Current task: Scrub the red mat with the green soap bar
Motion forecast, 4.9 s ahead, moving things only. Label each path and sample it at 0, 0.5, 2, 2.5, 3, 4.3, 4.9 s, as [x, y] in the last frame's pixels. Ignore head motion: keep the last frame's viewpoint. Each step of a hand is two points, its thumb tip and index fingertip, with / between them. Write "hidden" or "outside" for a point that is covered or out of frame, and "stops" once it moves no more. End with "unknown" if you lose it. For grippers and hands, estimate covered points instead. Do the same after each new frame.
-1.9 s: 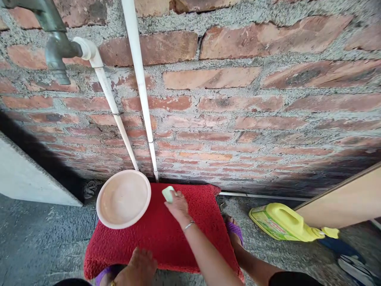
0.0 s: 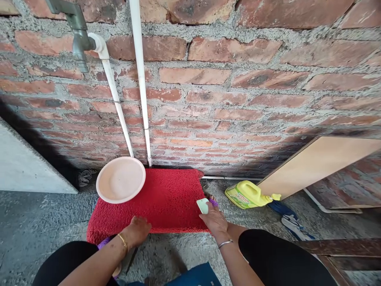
pale green soap bar: [203, 206] [193, 214] [195, 201] [157, 192] [191, 196] [202, 186] [186, 178]
right hand: [201, 215]/[203, 203] [197, 228]/[193, 212] [197, 212]/[196, 200] [159, 200]/[158, 189] [189, 202]/[192, 195] [197, 190]/[201, 184] [186, 186]/[187, 177]

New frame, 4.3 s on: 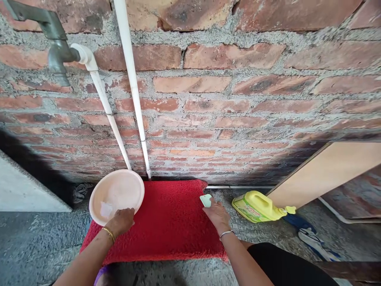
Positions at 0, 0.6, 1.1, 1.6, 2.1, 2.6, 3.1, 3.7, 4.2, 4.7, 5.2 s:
pale green soap bar: [206, 201] [188, 192] [191, 201] [159, 191] [173, 185] [211, 192] [183, 207] [161, 222] [161, 233] [189, 244] [221, 257]
right hand: [201, 206]/[205, 199] [188, 201]/[189, 191] [189, 208]/[193, 201] [166, 196]/[168, 191] [173, 193]/[176, 185] [205, 196]/[211, 193] [183, 217]/[186, 207] [164, 236]/[164, 221] [169, 242]/[172, 231] unknown

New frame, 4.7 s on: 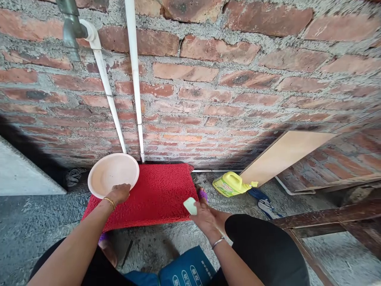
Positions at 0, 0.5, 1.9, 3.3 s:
pale green soap bar: [177, 210] [201, 217] [185, 203] [176, 190]

